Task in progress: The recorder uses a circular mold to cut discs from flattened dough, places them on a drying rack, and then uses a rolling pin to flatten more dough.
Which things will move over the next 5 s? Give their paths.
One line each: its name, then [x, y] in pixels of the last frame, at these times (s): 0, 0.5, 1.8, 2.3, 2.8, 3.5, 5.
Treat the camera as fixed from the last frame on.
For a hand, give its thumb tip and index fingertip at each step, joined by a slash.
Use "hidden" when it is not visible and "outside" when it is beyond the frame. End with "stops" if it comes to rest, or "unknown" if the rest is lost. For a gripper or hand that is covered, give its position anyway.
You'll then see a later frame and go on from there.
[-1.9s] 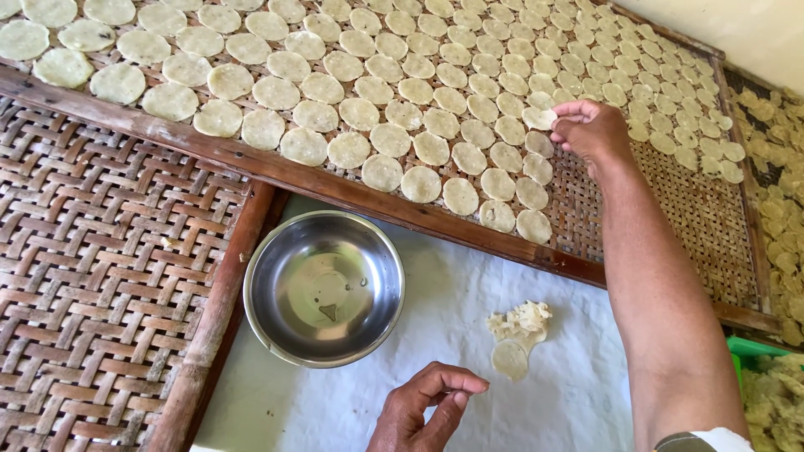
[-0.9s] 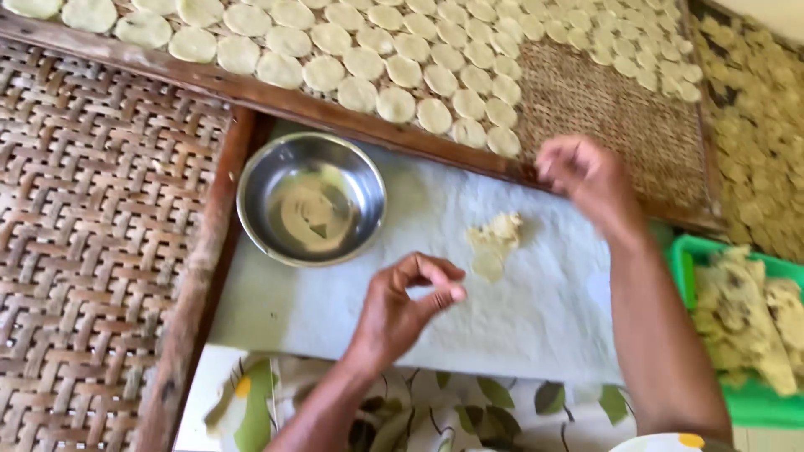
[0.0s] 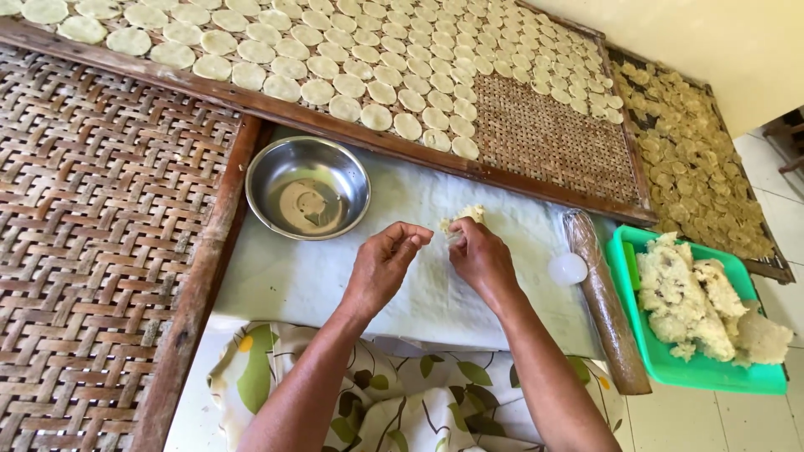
thin round dough disc: [461, 244] [466, 246] [438, 269] [526, 183] [494, 76] [495, 84] [492, 82]
left hand: [418, 238]/[427, 236] [419, 239]/[427, 240] [404, 237]/[431, 242] [412, 245]/[444, 248] [414, 270]/[432, 271] [416, 278]/[429, 273] [426, 247]/[427, 245]
right hand: [454, 245]/[455, 229] [473, 240]/[467, 234] [459, 264]/[453, 245] [540, 180]/[536, 166] [508, 73]/[507, 67] [509, 84]/[510, 77] [474, 228]/[480, 205]

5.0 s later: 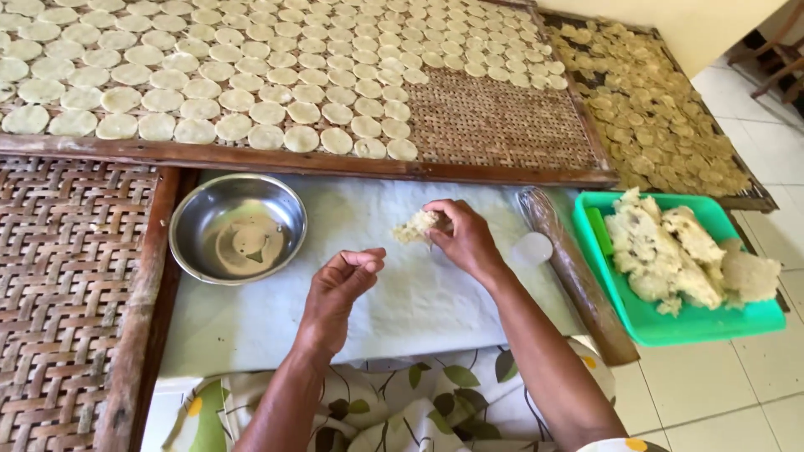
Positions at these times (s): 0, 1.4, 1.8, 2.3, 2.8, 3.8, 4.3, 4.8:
small piece of pale dough: [418, 226] [421, 270] stops
small translucent plastic round mold: [531, 250] [521, 220] [507, 213] stops
plastic-wrapped wooden rolling pin: [577, 276] [577, 276] [566, 262] [609, 255] [465, 270] [449, 259] [454, 278] [463, 273]
left hand: [372, 266]/[374, 263] [382, 281]/[386, 280] [383, 279]/[390, 278] [377, 277]/[379, 282] [411, 240]/[413, 209] [403, 256]/[382, 224] [413, 292]/[391, 254] [411, 223]/[415, 172]
right hand: [427, 232]/[428, 207] [526, 235]/[529, 206] [556, 282]/[576, 239] [596, 287]/[629, 236] [452, 291]/[433, 243] [444, 235]/[435, 219] [452, 269]/[453, 234] [448, 298]/[448, 245]

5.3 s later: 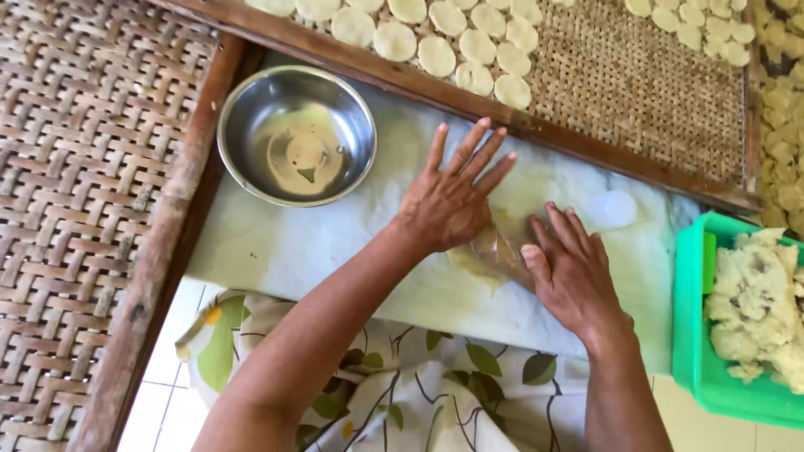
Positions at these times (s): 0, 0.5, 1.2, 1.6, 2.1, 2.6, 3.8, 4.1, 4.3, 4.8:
plastic-wrapped wooden rolling pin: [521, 262] [508, 275] [507, 322] [498, 303] [505, 244] [501, 270] [491, 218] [494, 209] [491, 221] [498, 238]
left hand: [484, 205]/[511, 153] [465, 233]/[458, 184] [457, 261]/[456, 216] [455, 254]/[465, 198] [469, 152]/[517, 96] [462, 216]/[467, 157] [448, 250]/[432, 192] [450, 209]/[429, 180] [448, 226]/[427, 192] [460, 263]/[447, 209]
right hand: [526, 252]/[536, 222] [514, 266]/[524, 229] [491, 346]/[514, 289] [495, 301]/[511, 257] [531, 206]/[534, 173] [508, 247]/[520, 207] [526, 227]/[529, 181] [535, 170]/[520, 168] [541, 181]/[525, 168] [566, 210]/[561, 174]

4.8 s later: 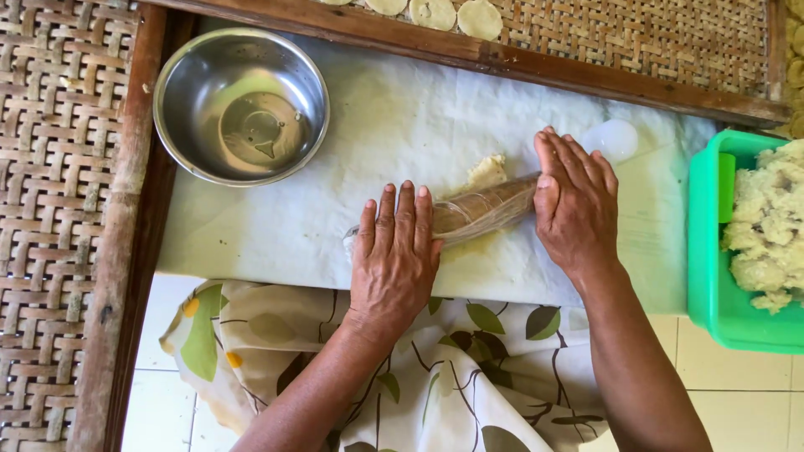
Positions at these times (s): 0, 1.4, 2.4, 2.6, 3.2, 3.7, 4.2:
plastic-wrapped wooden rolling pin: [475, 213] [475, 245] [485, 268] [488, 239] [490, 214] [479, 225] [471, 233]
left hand: [439, 243]/[419, 189] [443, 240]/[427, 192] [440, 288]/[449, 220] [471, 232]/[466, 156] [462, 150]/[491, 82] [445, 174]/[456, 113] [432, 198]/[416, 153]
right hand: [545, 177]/[538, 139] [526, 196]/[514, 158] [511, 306]/[532, 250] [517, 249]/[537, 202] [535, 181]/[530, 143] [533, 203]/[522, 163] [530, 212]/[522, 173]

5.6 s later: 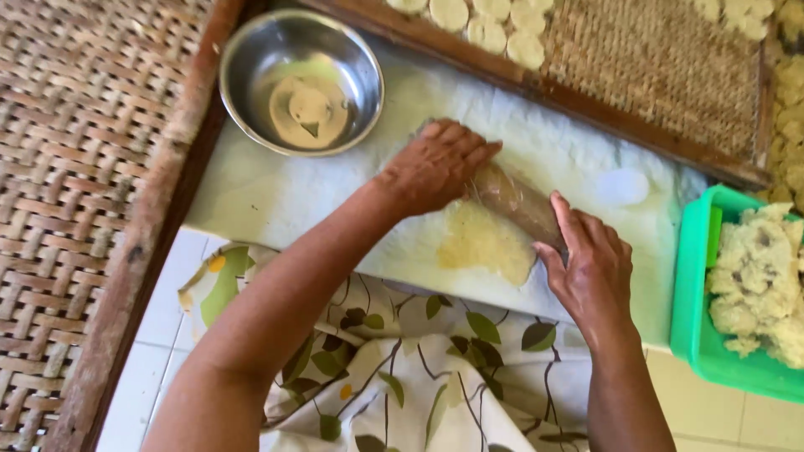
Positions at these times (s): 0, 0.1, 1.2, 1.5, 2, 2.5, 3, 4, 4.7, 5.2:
plastic-wrapped wooden rolling pin: [515, 202] [512, 202] [498, 218] [495, 225] [490, 244] [487, 252] [473, 273] [504, 192] [507, 217] [513, 218]
left hand: [467, 192]/[493, 144] [463, 187]/[491, 140] [479, 173]/[471, 134] [475, 187]/[459, 148] [464, 215]/[441, 180] [458, 244]/[443, 202] [419, 271]/[450, 222] [491, 177]/[474, 141] [496, 222]/[481, 172] [504, 219]/[500, 164]
right hand: [535, 252]/[553, 196] [530, 250]/[548, 197] [545, 211]/[539, 170] [544, 216]/[540, 174] [543, 233]/[536, 190] [537, 259]/[529, 215] [521, 309]/[522, 248] [550, 154]/[535, 132] [570, 187]/[560, 153] [566, 183]/[563, 158]

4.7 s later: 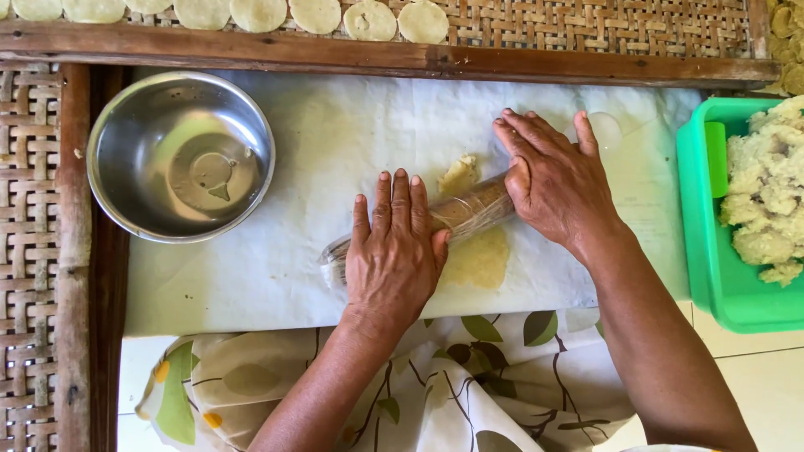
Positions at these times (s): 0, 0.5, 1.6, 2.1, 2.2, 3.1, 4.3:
plastic-wrapped wooden rolling pin: [457, 217] [464, 217] [466, 245] [473, 257] [472, 260] [482, 272] [475, 211]
left hand: [444, 229]/[411, 178] [448, 227]/[426, 166] [451, 259]/[426, 202] [454, 282]/[435, 222] [454, 287]/[438, 225] [424, 281]/[440, 225] [394, 133]/[432, 53]
right hand: [521, 161]/[502, 123] [516, 157]/[509, 126] [528, 191]/[514, 147] [539, 221]/[534, 171] [539, 228]/[537, 176] [543, 304]/[546, 242] [539, 145]/[534, 145]

